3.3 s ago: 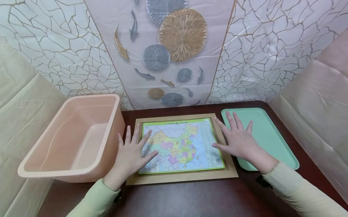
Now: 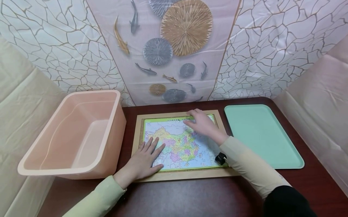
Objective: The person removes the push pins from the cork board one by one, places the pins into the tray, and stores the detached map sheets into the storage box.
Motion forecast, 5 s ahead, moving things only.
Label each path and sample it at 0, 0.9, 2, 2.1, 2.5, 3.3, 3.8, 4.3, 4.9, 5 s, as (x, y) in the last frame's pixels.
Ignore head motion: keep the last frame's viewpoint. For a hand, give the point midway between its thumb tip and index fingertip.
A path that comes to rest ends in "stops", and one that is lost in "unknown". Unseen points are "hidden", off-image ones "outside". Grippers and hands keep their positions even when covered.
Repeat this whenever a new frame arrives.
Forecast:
right hand: (188, 117) (185, 118) (183, 120) stops

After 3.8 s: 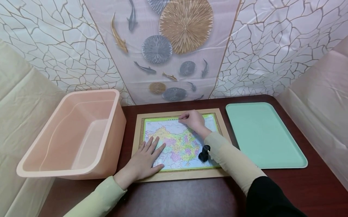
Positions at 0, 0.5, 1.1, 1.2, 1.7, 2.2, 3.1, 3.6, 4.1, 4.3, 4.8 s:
small dark push pin: (179, 119) (179, 119) (179, 119) (179, 119) (179, 118) (180, 118) (185, 116) (190, 115) (196, 114) (199, 113) (208, 113)
right hand: (182, 119) (182, 120) (182, 120) (182, 120) (183, 119) (184, 118) (189, 117) (193, 115) (200, 114) (203, 113) (211, 113)

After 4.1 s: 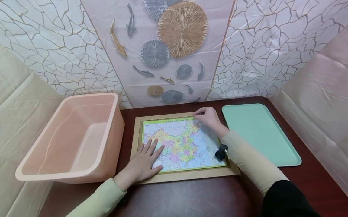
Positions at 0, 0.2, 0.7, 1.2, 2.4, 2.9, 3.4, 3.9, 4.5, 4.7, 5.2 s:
small dark push pin: (194, 115) (196, 115) (204, 115) (212, 114) (233, 116) (237, 119) (238, 121) (237, 121) (238, 122) (238, 122) hidden
right hand: (197, 116) (200, 115) (208, 114) (216, 114) (236, 115) (240, 117) (241, 120) (241, 120) (241, 119) (240, 118) (234, 114)

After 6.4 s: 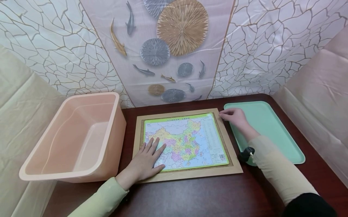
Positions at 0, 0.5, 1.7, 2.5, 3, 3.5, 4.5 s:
right hand: (223, 113) (219, 114) (216, 114) stops

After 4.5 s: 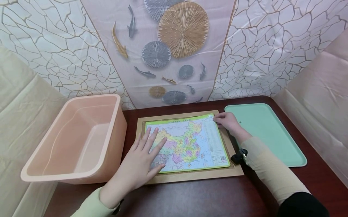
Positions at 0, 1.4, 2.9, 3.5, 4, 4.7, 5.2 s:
green-bordered map sheet of China: (184, 143) (184, 143) (184, 144) (183, 143) (184, 143) (185, 137) (186, 131)
left hand: (169, 151) (128, 145) (82, 160) (82, 166) stops
right hand: (217, 118) (217, 118) (217, 118) (217, 118) (217, 117) (217, 109) (220, 102)

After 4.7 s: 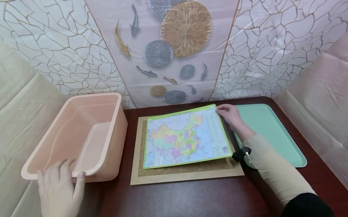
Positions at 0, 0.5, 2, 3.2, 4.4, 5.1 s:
green-bordered map sheet of China: (185, 136) (187, 131) (161, 117) (134, 120) (109, 130) (104, 136)
right hand: (218, 109) (221, 102) (205, 83) (174, 79) (145, 94) (136, 101)

